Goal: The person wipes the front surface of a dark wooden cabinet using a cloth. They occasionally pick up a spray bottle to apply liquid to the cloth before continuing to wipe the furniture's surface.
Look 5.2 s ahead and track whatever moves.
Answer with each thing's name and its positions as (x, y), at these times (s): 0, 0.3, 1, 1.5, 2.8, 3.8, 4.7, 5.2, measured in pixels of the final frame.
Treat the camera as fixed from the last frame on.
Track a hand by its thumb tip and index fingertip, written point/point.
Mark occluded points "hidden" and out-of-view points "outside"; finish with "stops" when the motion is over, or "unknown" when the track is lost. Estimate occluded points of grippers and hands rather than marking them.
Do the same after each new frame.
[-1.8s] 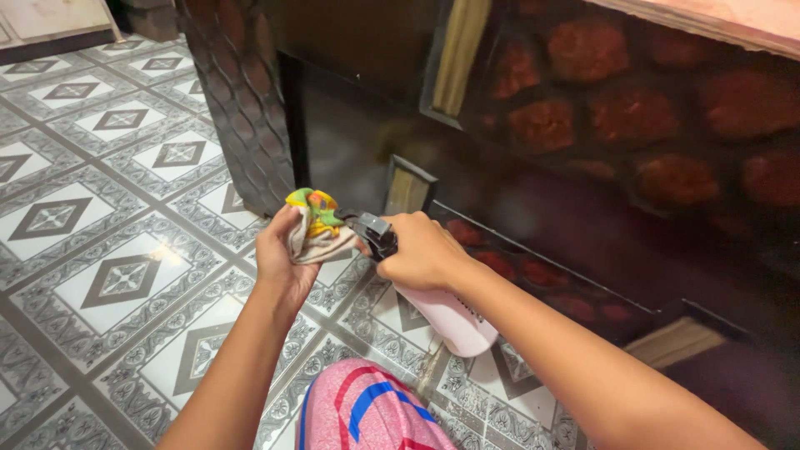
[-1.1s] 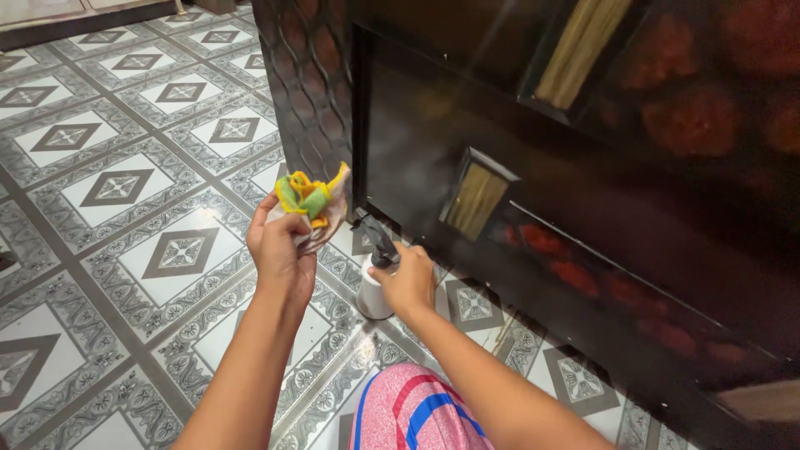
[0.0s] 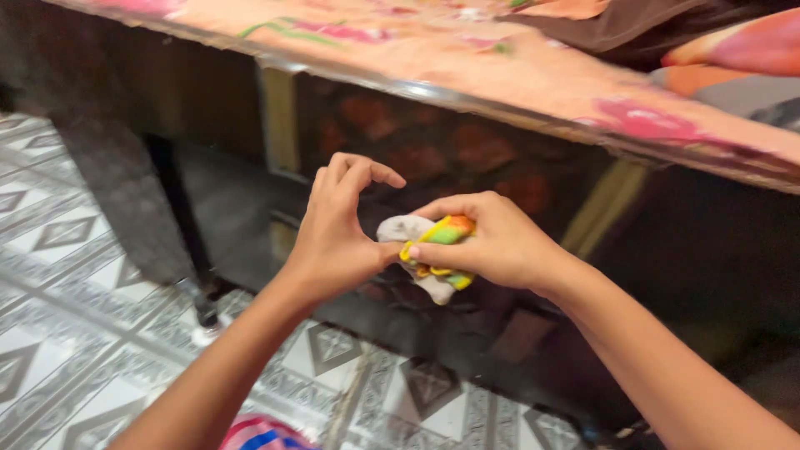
white and multicolored cloth with yellow trim: (431, 246) (668, 155) (516, 96) outside outside (715, 156) outside outside
left hand: (404, 241)/(398, 186) (494, 160)/(508, 99) (507, 146)/(504, 80) (516, 149)/(513, 85) (523, 145)/(520, 83) (510, 158)/(513, 85) (574, 227)/(588, 151) (583, 243)/(610, 172)
right hand: (417, 254)/(410, 224) (638, 177)/(696, 158) (521, 105)/(524, 55) outside outside (742, 210)/(735, 148) outside outside

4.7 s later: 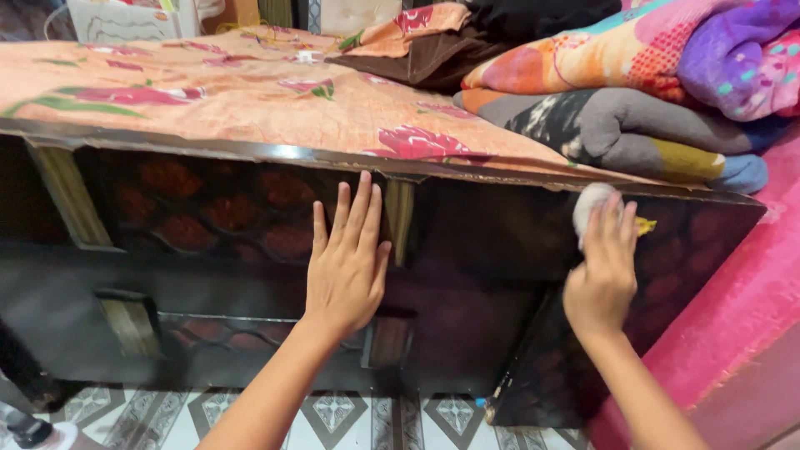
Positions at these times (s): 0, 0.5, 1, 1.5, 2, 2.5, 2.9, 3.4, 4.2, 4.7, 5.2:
white and multicolored cloth with yellow trim: (598, 210) (585, 227) (501, 282) (497, 301) (493, 241) (557, 203) (491, 228) (422, 288) (409, 233) (351, 241) (372, 198)
left hand: (385, 244)/(373, 185) (396, 254)/(394, 197) (373, 281)/(391, 214) (372, 296)/(389, 224) (423, 285)/(456, 214) (425, 280)/(453, 218) (375, 279)/(387, 208) (349, 274)/(345, 205) (308, 272)/(301, 207) (294, 295)/(297, 218) (310, 286)/(314, 212)
right hand: (593, 250)/(587, 202) (587, 264)/(578, 218) (505, 304)/(496, 279) (511, 311)/(491, 302) (503, 259)/(496, 251) (569, 218)/(569, 195) (490, 249)/(478, 231) (432, 311)/(419, 296) (399, 265)/(389, 253) (345, 271)/(324, 249) (374, 238)/(356, 209)

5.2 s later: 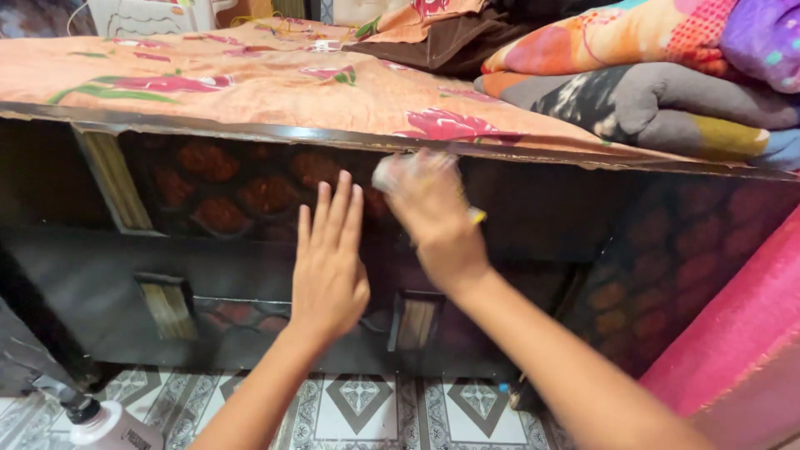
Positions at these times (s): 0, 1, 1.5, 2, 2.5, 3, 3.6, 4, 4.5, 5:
white and multicolored cloth with yellow trim: (410, 172) (355, 229) (373, 215) (393, 179) (362, 168) (372, 164) (344, 180) (399, 211) (350, 138) (297, 159)
left hand: (349, 260)/(355, 185) (340, 246)/(317, 188) (381, 242)/(387, 191) (413, 211)/(416, 164) (362, 188)/(370, 165) (372, 195)/(387, 160) (348, 206)/(359, 176) (406, 245)/(423, 219) (366, 168)/(372, 138) (301, 192)/(312, 161)
right hand: (412, 212)/(394, 184) (448, 214)/(446, 183) (437, 210)/(469, 151) (441, 211)/(472, 152) (444, 210)/(472, 153) stops

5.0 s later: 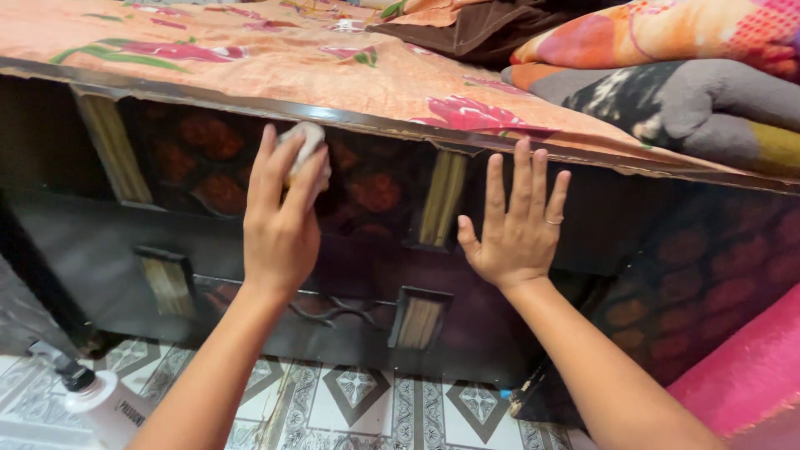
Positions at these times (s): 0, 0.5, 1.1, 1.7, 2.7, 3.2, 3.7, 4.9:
white and multicolored cloth with yellow trim: (304, 148) (402, 197) (401, 149) (298, 130) (366, 195) (337, 157) (245, 129) (166, 137)
left hand: (307, 183)/(320, 151) (398, 241)/(422, 204) (406, 181)/(422, 144) (313, 158)/(313, 124) (377, 227)/(389, 198) (349, 193)/(354, 162) (267, 158)/(254, 117) (187, 149)/(161, 108)

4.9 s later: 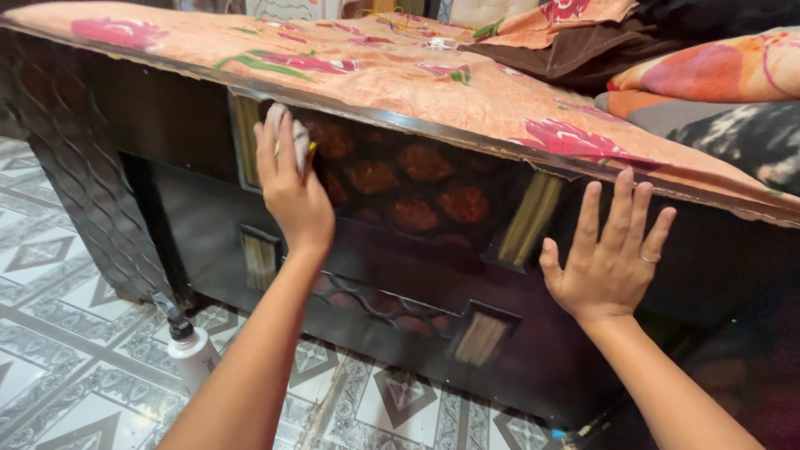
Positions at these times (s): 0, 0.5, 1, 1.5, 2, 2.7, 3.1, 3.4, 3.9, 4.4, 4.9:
white and multicolored cloth with yellow trim: (290, 135) (314, 161) (383, 234) (331, 167) (294, 118) (257, 136) (253, 171) (260, 144) (297, 127) (278, 115) (277, 181)
left hand: (304, 147)/(291, 110) (327, 181)/(311, 131) (395, 264)/(410, 239) (334, 192)/(326, 151) (321, 127)/(284, 94) (280, 145)/(251, 114) (267, 181)/(243, 148) (277, 159)/(255, 126) (335, 152)/(303, 108) (309, 131)/(278, 94) (302, 196)/(272, 162)
right hand: (551, 236)/(597, 181) (549, 236)/(598, 181) (551, 242)/(601, 185) (449, 234)/(483, 168) (453, 229)/(485, 169) (456, 234)/(487, 171) stops

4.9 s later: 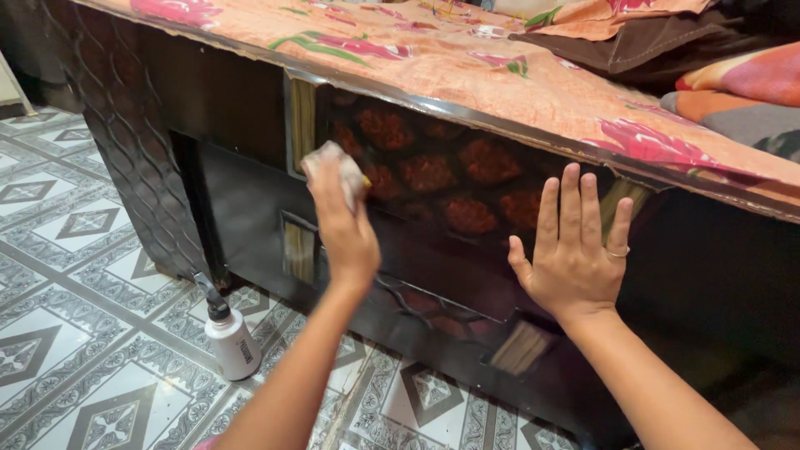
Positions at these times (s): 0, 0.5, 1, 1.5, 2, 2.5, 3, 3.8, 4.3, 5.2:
white and multicolored cloth with yellow trim: (340, 171) (436, 239) (408, 257) (419, 283) (447, 289) (431, 286) (431, 166) (481, 209) (576, 212) (565, 262)
left hand: (362, 188)/(337, 152) (416, 263)/(445, 229) (399, 260)/(401, 218) (377, 242)/(382, 250) (427, 280)/(422, 260) (417, 227)/(424, 239) (428, 174)/(400, 146) (468, 236)/(497, 196) (565, 234)/(592, 206) (560, 289)/(578, 266)
right hand: (516, 238)/(555, 178) (519, 243)/(557, 184) (451, 266)/(434, 264) (471, 276)/(469, 281) (471, 266)/(479, 249) (478, 269)/(486, 251) (569, 240)/(613, 156) (572, 239)/(614, 154) (619, 201)/(636, 151) (679, 213)/(713, 166)

